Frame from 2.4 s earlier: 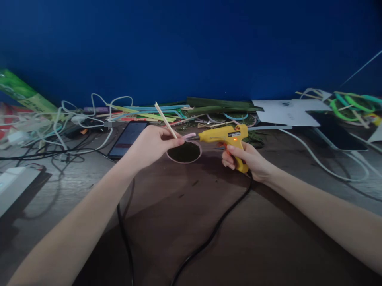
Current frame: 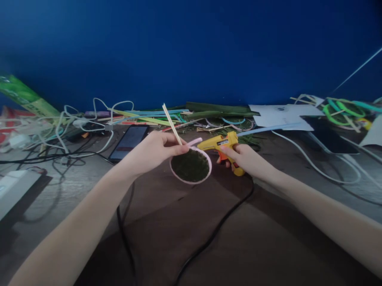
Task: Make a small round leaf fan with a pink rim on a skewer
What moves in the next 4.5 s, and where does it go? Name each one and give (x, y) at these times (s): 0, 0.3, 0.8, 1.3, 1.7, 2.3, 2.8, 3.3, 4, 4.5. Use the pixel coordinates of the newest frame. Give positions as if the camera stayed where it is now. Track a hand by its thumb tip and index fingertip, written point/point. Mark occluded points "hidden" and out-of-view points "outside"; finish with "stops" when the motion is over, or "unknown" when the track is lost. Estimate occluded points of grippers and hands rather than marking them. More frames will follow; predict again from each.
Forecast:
round leaf fan with pink rim on a skewer: (190, 165) (194, 172) (198, 178) (202, 185) (203, 184) (204, 181) (204, 170) (207, 173) (210, 182) (211, 183)
yellow hot glue gun: (223, 145) (221, 148) stops
left hand: (190, 149)/(188, 150) (196, 155)/(195, 156) (203, 160)/(203, 163) (206, 166)/(211, 166) (207, 164)/(209, 165) (207, 162)/(210, 163) (203, 153)/(203, 152) (208, 157)/(210, 154) (207, 170)/(208, 162) (208, 174)/(209, 161)
right hand: (219, 147)/(220, 161) (219, 148)/(239, 163) (222, 149)/(238, 164) (223, 166)/(218, 166) (224, 167)/(220, 168) (223, 172)/(220, 171) (224, 175)/(217, 164) (225, 170)/(221, 166) stops

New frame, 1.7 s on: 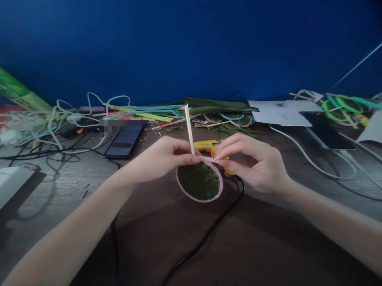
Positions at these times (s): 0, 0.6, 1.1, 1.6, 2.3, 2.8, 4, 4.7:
round leaf fan with pink rim on a skewer: (199, 180) (201, 177) (200, 166) (203, 169) (206, 178) (207, 179) stops
left hand: (203, 160)/(206, 161) (204, 158)/(207, 159) (200, 148)/(200, 148) (204, 152)/(206, 149) (203, 166)/(205, 158) (204, 169)/(205, 157) (203, 173)/(206, 159) (202, 177)/(206, 160)
right hand: (220, 163)/(216, 163) (219, 167)/(217, 167) stops

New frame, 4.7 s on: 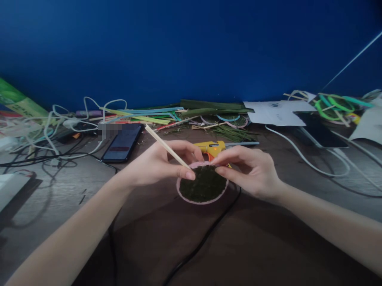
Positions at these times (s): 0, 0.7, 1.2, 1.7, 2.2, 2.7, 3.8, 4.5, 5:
left hand: (198, 179)/(202, 162) (196, 181)/(196, 161) (197, 182)/(201, 161) (197, 182)/(208, 158) (198, 182)/(195, 161) (197, 182)/(201, 164) (198, 182)/(195, 165) (196, 183)/(202, 165) (196, 183)/(204, 159)

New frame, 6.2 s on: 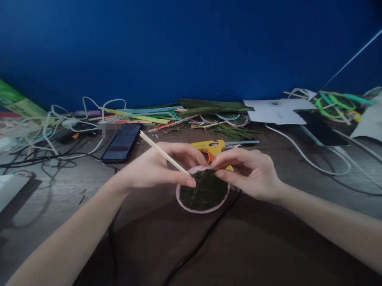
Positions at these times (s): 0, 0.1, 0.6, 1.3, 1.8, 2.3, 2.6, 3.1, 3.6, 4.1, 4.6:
left hand: (196, 187)/(204, 166) (195, 187)/(205, 166) (197, 195)/(210, 168) (197, 194)/(201, 170) (197, 197)/(210, 169) (198, 197)/(210, 166) (196, 192)/(203, 174) (196, 188)/(196, 173) (197, 190)/(212, 157) (188, 181)/(204, 149) (188, 157)/(192, 150)
right hand: (216, 173)/(211, 169) (216, 173)/(211, 170) (218, 175)/(216, 174) (216, 175)/(215, 170) (218, 176)/(218, 175) (218, 176)/(217, 175) (219, 176)/(216, 174) (219, 174)/(218, 173) (218, 173)/(217, 174) (219, 170)/(220, 171) (215, 174)/(215, 175)

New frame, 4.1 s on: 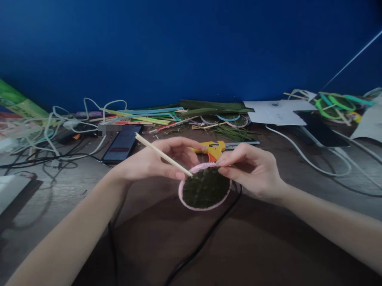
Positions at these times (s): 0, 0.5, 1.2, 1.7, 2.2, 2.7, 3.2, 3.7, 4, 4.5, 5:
round leaf fan with pink rim on a skewer: (205, 187) (205, 192) (203, 197) stops
left hand: (189, 181)/(204, 150) (188, 157)/(192, 150) (192, 161)/(197, 160) (193, 162)/(198, 162) (194, 154)/(186, 159) (193, 152)/(193, 151) (194, 156)/(188, 156) (192, 155)/(188, 154) (189, 152)/(187, 154) (193, 154)/(183, 155) (187, 145)/(183, 154)
right hand: (219, 170)/(220, 171) (216, 175)/(216, 175) (212, 180)/(211, 181) stops

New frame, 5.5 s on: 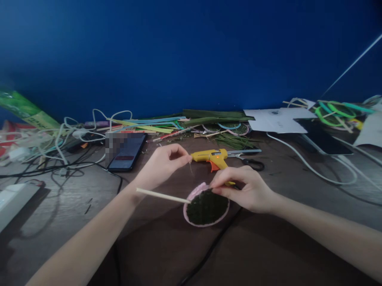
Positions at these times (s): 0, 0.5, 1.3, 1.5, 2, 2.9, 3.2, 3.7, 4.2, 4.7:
round leaf fan with pink rim on a skewer: (206, 206) (206, 206) (205, 199) (205, 200) (213, 157) (192, 117) stops
left hand: (193, 157)/(188, 162) (194, 160)/(187, 163) (194, 160)/(190, 156) (192, 158)/(191, 159) (183, 155)/(183, 159) (182, 159)/(179, 159) (186, 157)/(182, 153) (193, 158)/(190, 152) (195, 159)/(197, 151) (186, 150)/(190, 143)
right hand: (214, 190)/(213, 192) (214, 190)/(213, 192) (213, 184)/(205, 181) (213, 183)/(207, 183) (219, 142)/(217, 142) (204, 105)/(197, 101) (202, 135)/(196, 134) (193, 161)/(193, 162) (196, 154)/(200, 158) (190, 162)/(194, 160)

